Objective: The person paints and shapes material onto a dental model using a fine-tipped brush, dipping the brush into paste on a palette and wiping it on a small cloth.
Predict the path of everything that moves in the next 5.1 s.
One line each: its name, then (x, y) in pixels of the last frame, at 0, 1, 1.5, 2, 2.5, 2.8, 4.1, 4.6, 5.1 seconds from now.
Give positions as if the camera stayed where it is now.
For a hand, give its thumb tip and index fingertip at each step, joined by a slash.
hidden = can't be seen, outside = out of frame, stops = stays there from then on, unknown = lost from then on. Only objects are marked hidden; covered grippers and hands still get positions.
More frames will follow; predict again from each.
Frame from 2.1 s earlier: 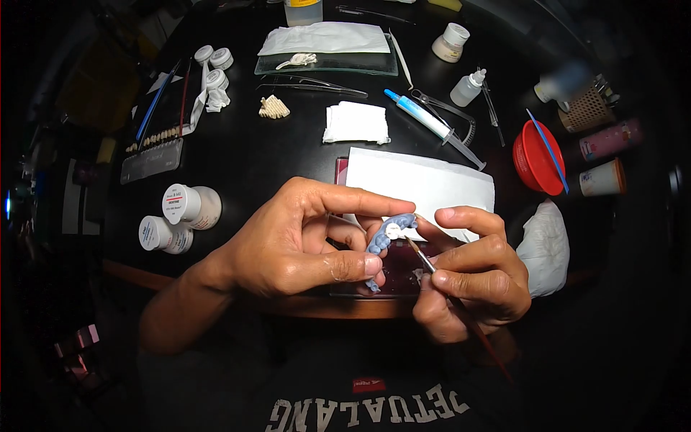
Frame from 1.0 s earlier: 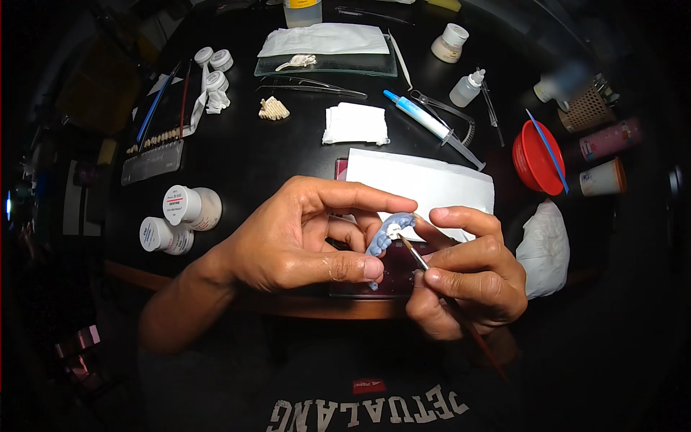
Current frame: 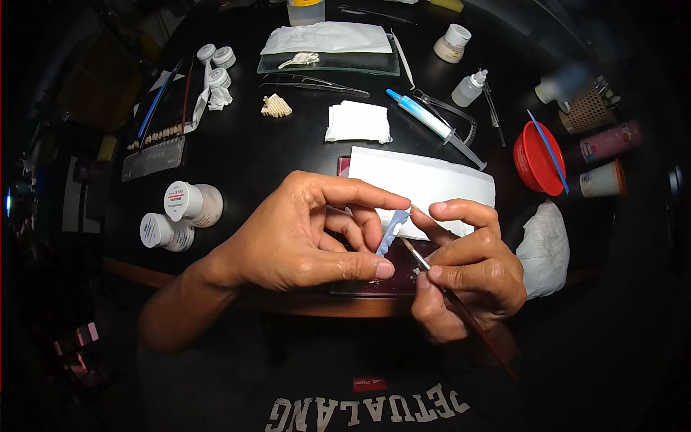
blue dental model with white tooth: (390, 231) (388, 227) (388, 227) (386, 217) (379, 199) (394, 230) (394, 212) (389, 210) (370, 186)
fine-tipped brush with brown handle: (458, 306) (471, 301) (468, 300) (484, 293) (474, 324) (497, 276) (460, 289) (451, 288) (513, 273)
left hand: (380, 276)/(403, 205) (377, 264)/(405, 203) (379, 264)/(405, 203) (379, 257)/(399, 195) (377, 237)/(387, 174) (378, 249)/(391, 196) (379, 218)/(389, 168) (387, 260)/(395, 158) (367, 235)/(370, 146)
right hand: (421, 272)/(433, 270) (433, 265)/(448, 263) (431, 265)/(443, 264) (452, 263)/(467, 259) (447, 295)/(455, 294) (456, 254)/(467, 241) (404, 262)/(430, 250) (400, 263)/(420, 251) (485, 244)/(480, 214)

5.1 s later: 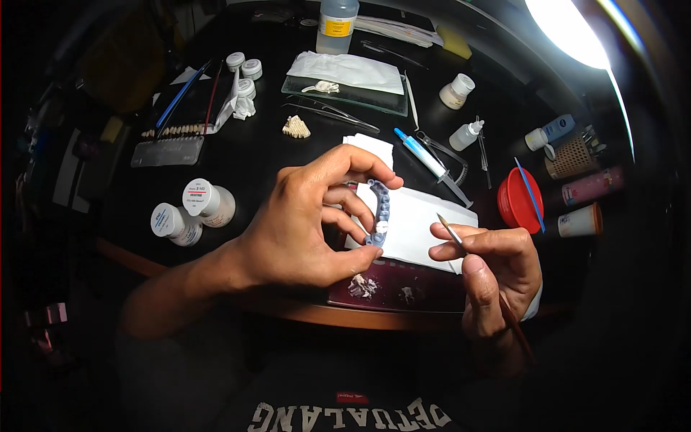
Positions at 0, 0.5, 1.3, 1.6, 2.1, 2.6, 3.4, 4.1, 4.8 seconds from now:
fine-tipped brush with brown handle: (490, 286) (455, 284) (437, 287) stops
left hand: (375, 251)/(386, 180) (367, 249)/(403, 189) (359, 248)/(402, 194) stops
right hand: (469, 264)/(467, 240) (425, 263)/(438, 258) (405, 266)/(423, 263) (406, 264)/(422, 265) (400, 266)/(418, 270) (403, 268)/(420, 269) (405, 266)/(414, 264) (402, 268)/(411, 263) (402, 271)/(413, 265)

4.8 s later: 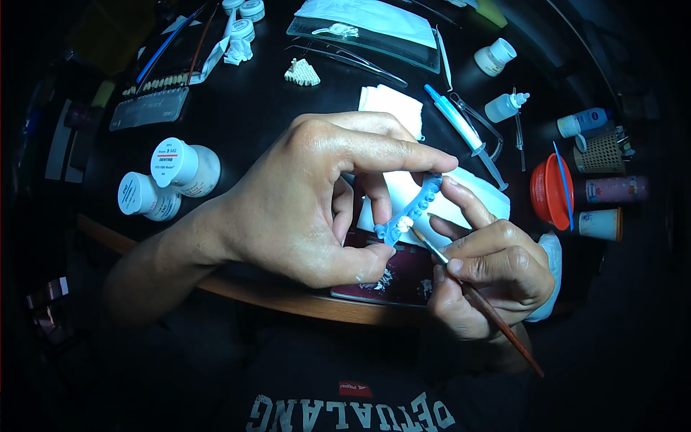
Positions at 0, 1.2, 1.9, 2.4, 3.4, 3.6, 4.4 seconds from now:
fine-tipped brush with brown handle: (478, 298) (479, 297) (482, 300) (486, 303) (483, 303) (485, 304) (471, 348)
left hand: (374, 242)/(444, 168) (376, 243)/(445, 167) (376, 244)/(448, 167) (392, 247)/(449, 174) (385, 243)/(444, 172) (387, 245)/(448, 173) (373, 224)/(426, 162)
right hand: (433, 273)/(451, 267) (431, 271)/(448, 266) (439, 270)/(454, 270) (444, 266)/(457, 274) (439, 262)/(457, 268) (443, 265)/(463, 273) (448, 319)/(463, 322)

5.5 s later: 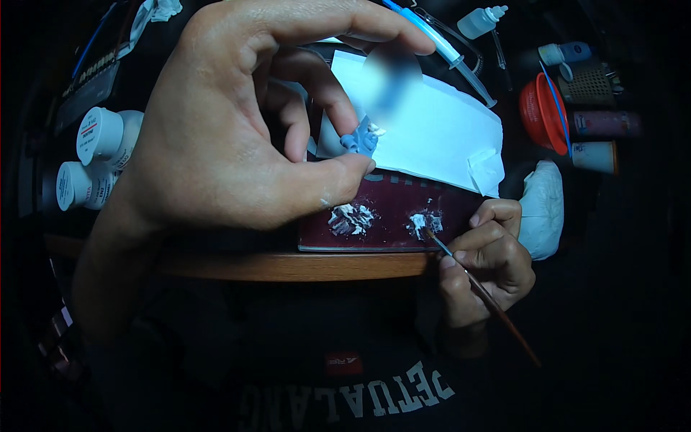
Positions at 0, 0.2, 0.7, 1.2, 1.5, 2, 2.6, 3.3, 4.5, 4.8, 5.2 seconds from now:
blue dental model with white tooth: (377, 113) (376, 112) (400, 103) (407, 105) (407, 110) (406, 109) (407, 109) (415, 113) (414, 115) (413, 118) (398, 89)
fine-tipped brush with brown handle: (483, 295) (482, 294) (492, 295) (474, 263) (463, 264) (458, 263) (457, 262) (459, 266) (459, 270) (462, 262) (432, 278)
left hand: (332, 143)/(393, 51) (335, 145)/(392, 50) (379, 163)/(418, 36) (392, 174)/(416, 33) (392, 173)/(422, 32) (393, 173)/(421, 31) (396, 175)/(426, 33) (393, 171)/(427, 36) (389, 172)/(420, 41) (389, 167)/(415, 52) (402, 143)/(397, 27)
right hand: (446, 260)/(469, 267) (445, 261)/(469, 267) (462, 261)/(486, 257) (429, 226)/(476, 210) (416, 225)/(463, 212) (411, 225)/(458, 212) (408, 225)/(454, 218) (408, 227)/(456, 221) (408, 231)/(453, 226) (412, 229)/(462, 224) (399, 245)/(442, 255)

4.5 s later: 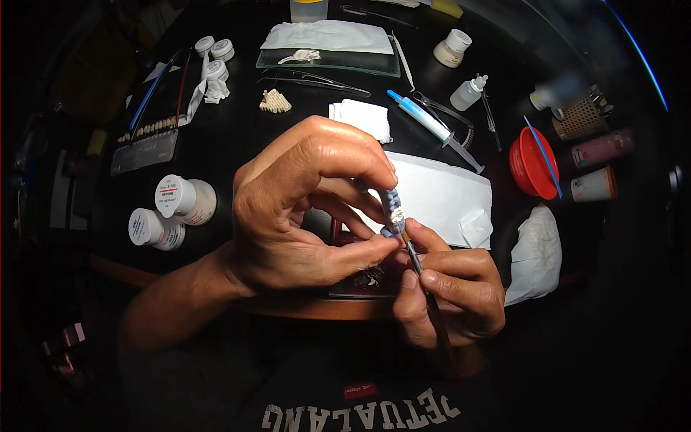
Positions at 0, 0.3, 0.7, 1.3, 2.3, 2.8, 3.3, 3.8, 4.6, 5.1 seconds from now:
blue dental model with white tooth: (394, 210) (394, 211) (384, 195) (393, 199) (414, 227) (407, 236) (404, 227) stops
fine-tipped brush with brown handle: (431, 300) (434, 295) (413, 305) (466, 275) (491, 260) (480, 255) (485, 292) (468, 300) (463, 304) (464, 305)
left hand: (386, 242)/(390, 173) (386, 238)/(388, 179) (391, 224)/(381, 159) (390, 241)/(385, 161) (392, 235)/(388, 221) (391, 269)/(408, 207) (392, 267)/(411, 194) (395, 265)/(413, 193) (394, 269)/(415, 202) (394, 269)/(415, 202)
right hand: (399, 277)/(423, 272) (402, 276)/(430, 271) (393, 286)/(416, 290) (432, 235)/(441, 220) (447, 227)/(462, 211) (434, 225)/(451, 212) (454, 261)/(471, 247) (435, 257)/(447, 254) (428, 257)/(445, 263) (432, 262)/(448, 264)

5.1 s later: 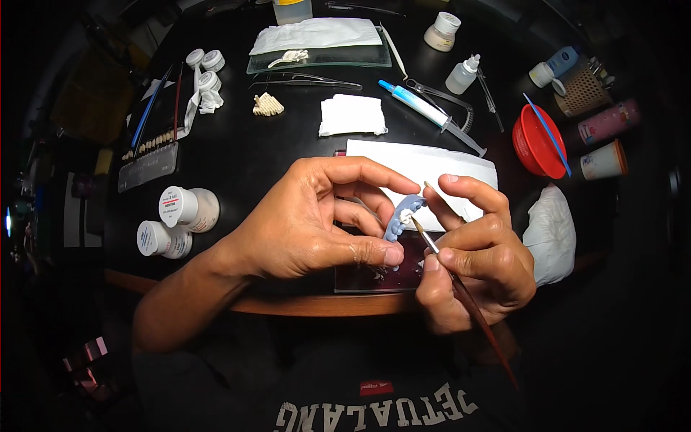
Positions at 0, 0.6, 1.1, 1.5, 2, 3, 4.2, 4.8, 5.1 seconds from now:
left hand: (392, 262)/(410, 191) (392, 261)/(411, 192) (393, 260)/(404, 192) (400, 260)/(396, 192) (402, 257)/(397, 191) stops

